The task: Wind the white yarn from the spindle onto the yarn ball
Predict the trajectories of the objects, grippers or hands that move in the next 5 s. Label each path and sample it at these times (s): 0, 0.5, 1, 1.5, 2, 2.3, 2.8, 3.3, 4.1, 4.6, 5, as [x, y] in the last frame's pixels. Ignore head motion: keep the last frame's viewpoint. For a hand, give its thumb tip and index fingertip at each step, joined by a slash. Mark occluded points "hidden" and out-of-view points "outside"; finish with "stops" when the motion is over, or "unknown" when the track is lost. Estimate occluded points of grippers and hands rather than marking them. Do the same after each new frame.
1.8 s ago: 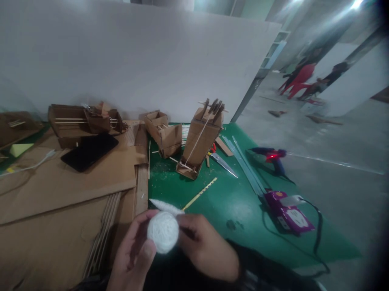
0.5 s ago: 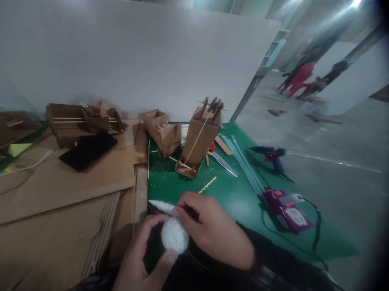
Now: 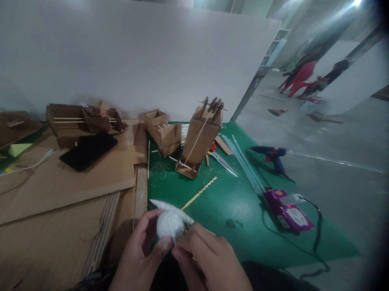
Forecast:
white yarn ball: [170, 227] [169, 247] [173, 237] [164, 235] [171, 250] [167, 232] [165, 233] [172, 234] [169, 229] [169, 247] [168, 228]
left hand: [171, 231]/[166, 213] [156, 250]/[165, 221] [178, 241]/[173, 223] [161, 238]/[163, 218] [173, 254]/[168, 230] [171, 232]/[167, 219] [158, 239]/[158, 218] [177, 239]/[170, 222] [159, 222]/[166, 212] [159, 234]/[165, 225] [163, 223]/[167, 211]
right hand: [178, 244]/[174, 255] [175, 216]/[180, 229] [180, 222]/[185, 236] [160, 259]/[166, 278] [181, 215]/[186, 226] [180, 250]/[180, 267] [172, 243]/[171, 259] [181, 217]/[184, 229] [172, 258]/[169, 273] [177, 219]/[175, 230] [178, 239]/[177, 254]

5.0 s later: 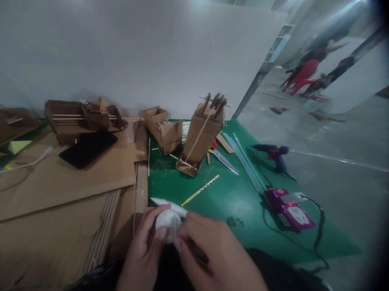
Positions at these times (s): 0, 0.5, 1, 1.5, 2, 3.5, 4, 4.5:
white yarn ball: [168, 226] [168, 241] [167, 227] [166, 241] [161, 223] [157, 234] [150, 219] [151, 213]
left hand: [163, 221]/[168, 209] [158, 232]/[165, 215] [163, 221]/[164, 206] [160, 233]/[160, 216] [158, 218]/[161, 205] [150, 235]/[156, 210] [138, 204]/[152, 198] [142, 204]/[150, 193]
right hand: [179, 237]/[178, 252] [172, 219]/[169, 231] [173, 254]/[175, 268] [171, 214]/[175, 225] [170, 247]/[173, 262] [169, 236]/[164, 234] [175, 217]/[175, 231] [208, 184]/[208, 208]

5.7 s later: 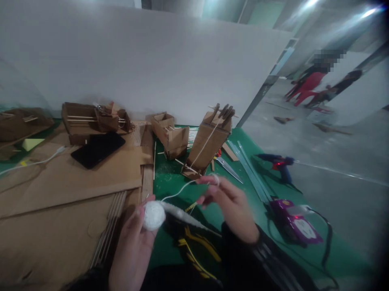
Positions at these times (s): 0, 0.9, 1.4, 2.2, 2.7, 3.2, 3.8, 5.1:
white yarn ball: [153, 215] [161, 234] [137, 215] [150, 218] [155, 215] [157, 218] [161, 219] [175, 231]
left hand: [141, 203]/[152, 197] [150, 222]/[158, 210] [119, 202]/[132, 198] [137, 201]/[152, 195] [142, 199]/[155, 193] [153, 214]/[154, 198] [160, 217]/[163, 198] [176, 225]/[176, 216]
right hand: [211, 186]/[201, 183] [204, 207]/[195, 181] [287, 173]/[278, 180] [170, 231]/[176, 245] [180, 248]/[182, 258] [142, 273]/[145, 218] [198, 214]/[188, 235] [183, 215]/[189, 233]

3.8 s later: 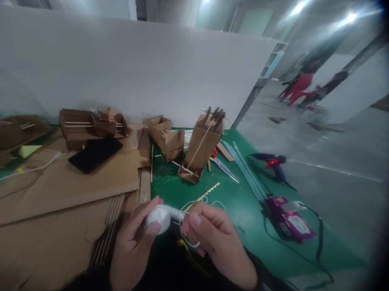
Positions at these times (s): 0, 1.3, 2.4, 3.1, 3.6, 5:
white yarn ball: [158, 220] [171, 231] [170, 228] [170, 239] [167, 225] [170, 233]
left hand: [157, 217]/[159, 200] [172, 225]/[172, 217] [170, 229]/[169, 215] [162, 231]/[166, 220] [160, 220]/[163, 212] [160, 226]/[167, 216]
right hand: [191, 212]/[183, 233] [178, 214]/[185, 232] [178, 219]/[184, 235] [177, 213]/[181, 225] [171, 248]/[170, 265] [180, 243]/[180, 260]

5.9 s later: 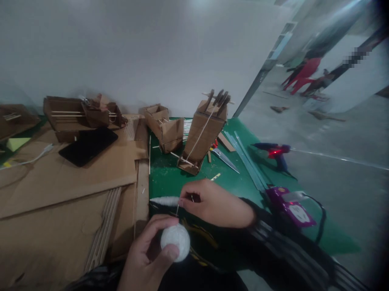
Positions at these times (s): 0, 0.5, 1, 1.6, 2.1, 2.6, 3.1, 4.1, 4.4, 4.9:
white yarn ball: [175, 242] [167, 234] [166, 227] [163, 226] [163, 224] [162, 223] [156, 212] [174, 227] [167, 220] [163, 224]
left hand: [177, 239]/[177, 223] [162, 230]/[166, 214] [166, 228]/[166, 210] [159, 233]/[159, 207] [158, 225]/[159, 206] [158, 222]/[160, 205] [154, 215]/[153, 200] [173, 231]/[170, 207] [170, 223]/[167, 204] [159, 229]/[161, 202]
right hand: [180, 198]/[183, 207] [192, 198]/[182, 196] [180, 230]/[155, 216] [174, 218]/[166, 209] [176, 208]/[170, 213] [179, 212]/[181, 226] [182, 244]/[190, 251] [176, 205]/[178, 214] [176, 232]/[175, 246] [166, 231]/[167, 246]

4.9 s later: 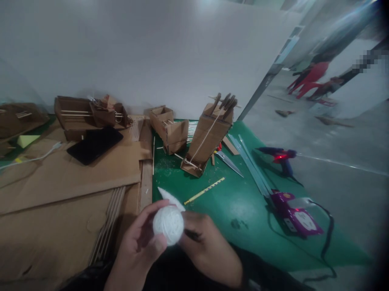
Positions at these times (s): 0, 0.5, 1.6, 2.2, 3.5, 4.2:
white yarn ball: [168, 225] [171, 242] [154, 223] [140, 211] hidden [132, 130]
wooden spindle wrapped in white yarn: [175, 202] [175, 202] [164, 195] [154, 190] [132, 134] [136, 130]
left hand: [164, 230]/[165, 203] [176, 254]/[171, 223] [159, 228]/[152, 213] [144, 223]/[143, 199] unknown
right hand: [170, 232]/[171, 247] [179, 215]/[178, 225] [177, 203]/[174, 197] [169, 193]/[166, 193] [123, 160]/[127, 146] [220, 161]/[219, 172]

